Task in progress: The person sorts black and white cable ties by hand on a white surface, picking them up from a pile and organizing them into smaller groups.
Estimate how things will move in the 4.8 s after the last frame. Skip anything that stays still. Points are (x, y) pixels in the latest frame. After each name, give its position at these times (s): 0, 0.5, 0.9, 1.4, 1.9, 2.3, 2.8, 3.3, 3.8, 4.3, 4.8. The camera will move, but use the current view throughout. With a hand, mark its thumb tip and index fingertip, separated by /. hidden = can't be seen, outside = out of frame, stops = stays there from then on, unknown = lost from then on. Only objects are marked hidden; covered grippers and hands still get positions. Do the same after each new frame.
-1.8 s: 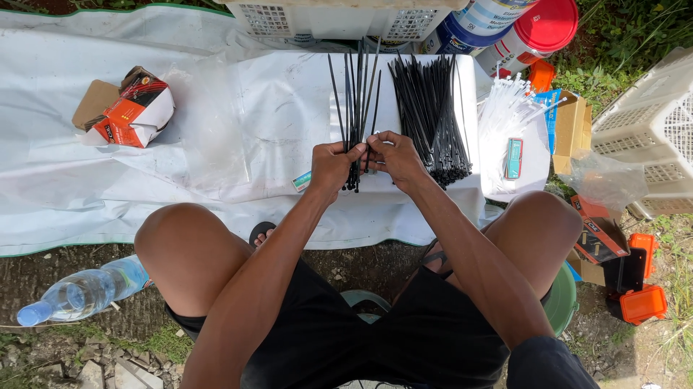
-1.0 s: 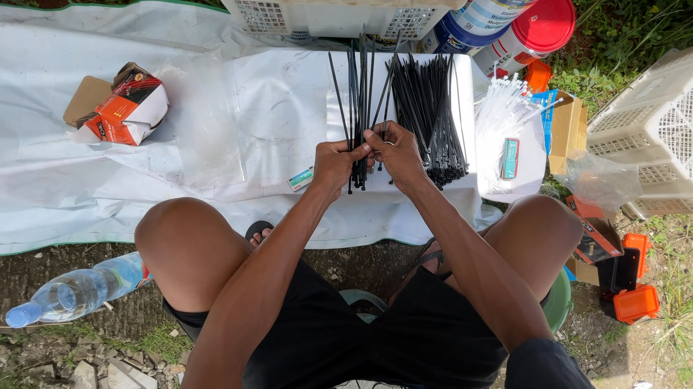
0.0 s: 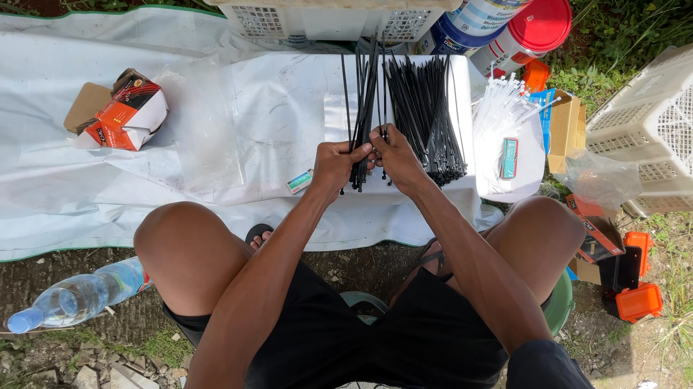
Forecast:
bunch of black cable ties: (363, 115) (361, 116) (366, 116) (364, 118) (372, 118) (416, 98) (377, 117) (400, 106) (413, 104) (393, 103) (400, 101)
left hand: (373, 144)/(372, 146) (374, 143)/(374, 147) (376, 145)/(375, 150) (375, 143)/(373, 147) (374, 143)/(375, 152) (366, 141)/(371, 148) (375, 145)/(378, 154) (372, 143)/(376, 152) (369, 141)/(375, 151) (374, 147)/(378, 155) (359, 142)/(376, 152)
right hand: (373, 131)/(369, 138) (404, 112)/(394, 116) (373, 130)/(370, 136) (401, 113)/(393, 120) (373, 126)/(372, 134) (407, 110)/(396, 110) (373, 130)/(371, 136) (389, 113)/(384, 126) (408, 106)/(399, 117) (367, 128)/(368, 132) (387, 112)/(382, 123)

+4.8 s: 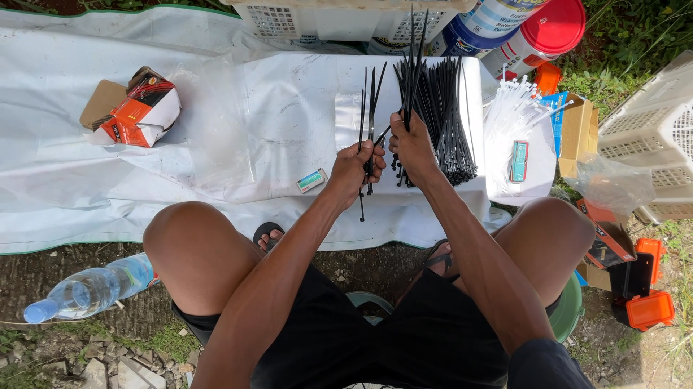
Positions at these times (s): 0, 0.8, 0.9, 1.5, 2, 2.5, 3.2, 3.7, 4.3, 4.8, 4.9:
bunch of black cable ties: (409, 102) (399, 106) (395, 106) (420, 101) (412, 104) (440, 89) (414, 86) (322, 127) (319, 120) stops
bunch of black cable ties: (368, 134) (369, 133) (369, 134) (368, 132) (367, 131) (336, 112) (313, 116) (312, 117) (263, 116) (275, 121) (275, 121)
left hand: (368, 142)/(384, 152) (371, 143)/(387, 154) (372, 143)/(386, 155) (367, 140)/(385, 150) (368, 142)/(385, 155) (337, 127)/(356, 136) (320, 114)/(338, 128) (336, 128)/(335, 146) (261, 113)/(284, 128) (272, 122)/(296, 132) (279, 122)/(296, 131)
right hand: (396, 113)/(391, 124) (383, 118)/(381, 131) (376, 126)/(376, 135) (412, 105)/(406, 120) (398, 111)/(392, 121) (438, 95)/(421, 99) (402, 103)/(390, 105) (324, 152)/(322, 159) (313, 133)/(306, 138) (312, 141)/(318, 139) (311, 141)/(322, 132)

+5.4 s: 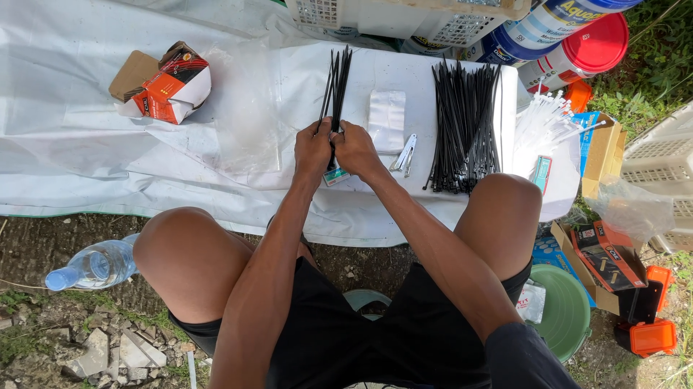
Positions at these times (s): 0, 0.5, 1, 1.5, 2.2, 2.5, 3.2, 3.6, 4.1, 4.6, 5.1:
bunch of black cable ties: (322, 121) (322, 120) (381, 118) (412, 132) (414, 129) (427, 138) (442, 125) (440, 131) (413, 119) (409, 120) (410, 126)
left hand: (327, 121)/(330, 120) (324, 119)/(329, 119) (387, 124)/(403, 133) (417, 140)/(437, 149) (414, 139)/(425, 144) (422, 150)/(430, 159) (430, 154)/(438, 137) (421, 162)/(433, 151) (407, 145)/(421, 154) (408, 147)/(420, 153) (415, 149)/(423, 154)
right hand: (334, 132)/(342, 123) (343, 131)/(344, 116) (414, 106)/(395, 109) (491, 113)/(472, 109) (494, 115)/(484, 119) (443, 125)/(430, 132) (448, 122)/(431, 126) (427, 142)/(424, 144) (442, 163)/(454, 160) (456, 157)/(458, 155) (466, 156)/(456, 159)

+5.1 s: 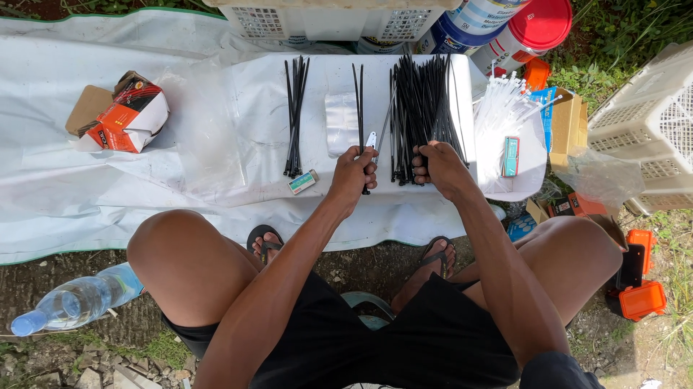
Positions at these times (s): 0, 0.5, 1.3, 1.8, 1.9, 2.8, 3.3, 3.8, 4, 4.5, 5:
left hand: (368, 149)/(377, 153) (392, 149)/(387, 149) (365, 143)/(374, 149) (379, 142)/(382, 148) (392, 144)/(387, 147) (367, 134)/(377, 139) (391, 140)/(387, 143) (387, 140)/(382, 145) (381, 134)/(380, 142) (363, 127)/(371, 147) (378, 136)/(378, 144)
right hand: (422, 150)/(413, 153) (399, 155)/(391, 161) (396, 155)/(388, 162) (391, 153)/(379, 159) (391, 152)/(379, 159) (403, 146)/(388, 153) (390, 152)/(379, 161) (392, 151)/(380, 159) (395, 150)/(382, 156) (398, 147)/(382, 152) (385, 153)/(375, 156)

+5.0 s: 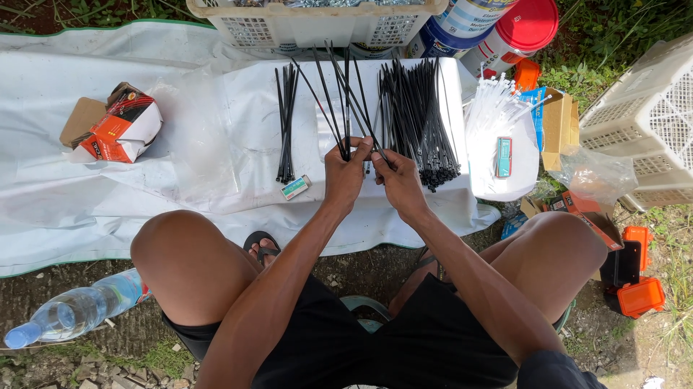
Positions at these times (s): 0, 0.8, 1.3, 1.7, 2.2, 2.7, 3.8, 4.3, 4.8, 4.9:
left hand: (368, 139)/(369, 146) (352, 144)/(362, 149) (371, 140)/(375, 148) (345, 136)/(358, 150) (358, 140)/(364, 159) (337, 136)/(349, 149) (343, 135)/(356, 146) (339, 134)/(352, 146) (342, 138)/(360, 148) (343, 136)/(358, 148)
right hand: (376, 155)/(367, 159) (380, 148)/(368, 147) (376, 155)/(366, 156) (396, 143)/(370, 145) (366, 162)/(363, 151) (380, 147)/(378, 153) (373, 160)/(379, 162) (377, 159)/(386, 169) (365, 167)/(364, 173) (364, 166)/(365, 170)

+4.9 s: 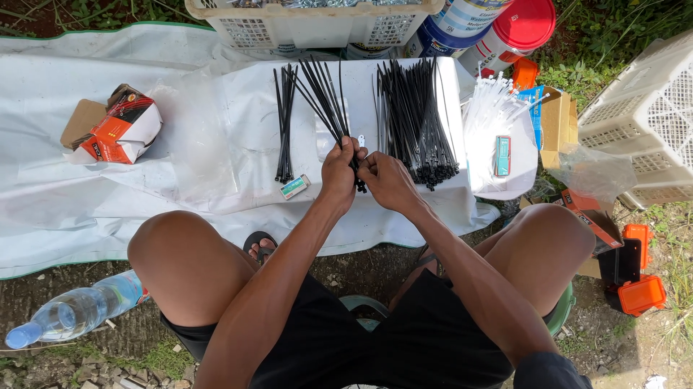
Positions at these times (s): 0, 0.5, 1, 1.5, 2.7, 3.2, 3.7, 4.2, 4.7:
bunch of black cable ties: (337, 125) (350, 110) (409, 131) (404, 121) (311, 133) (306, 133) stops
left hand: (341, 137)/(357, 149) (357, 137)/(369, 149) (395, 173)/(396, 190) (375, 166)/(381, 182) (296, 164)/(296, 150) (299, 146)/(300, 137) (295, 144)/(295, 133) (297, 144)/(300, 133) (294, 191)/(291, 176)
right hand: (363, 167)/(364, 171) (397, 137)/(365, 152) (409, 121)/(394, 138) (407, 114)/(387, 127) (309, 141)/(306, 150) (309, 150)/(316, 141) (302, 162)/(308, 143) (303, 173)/(300, 150) (310, 184)/(295, 168)

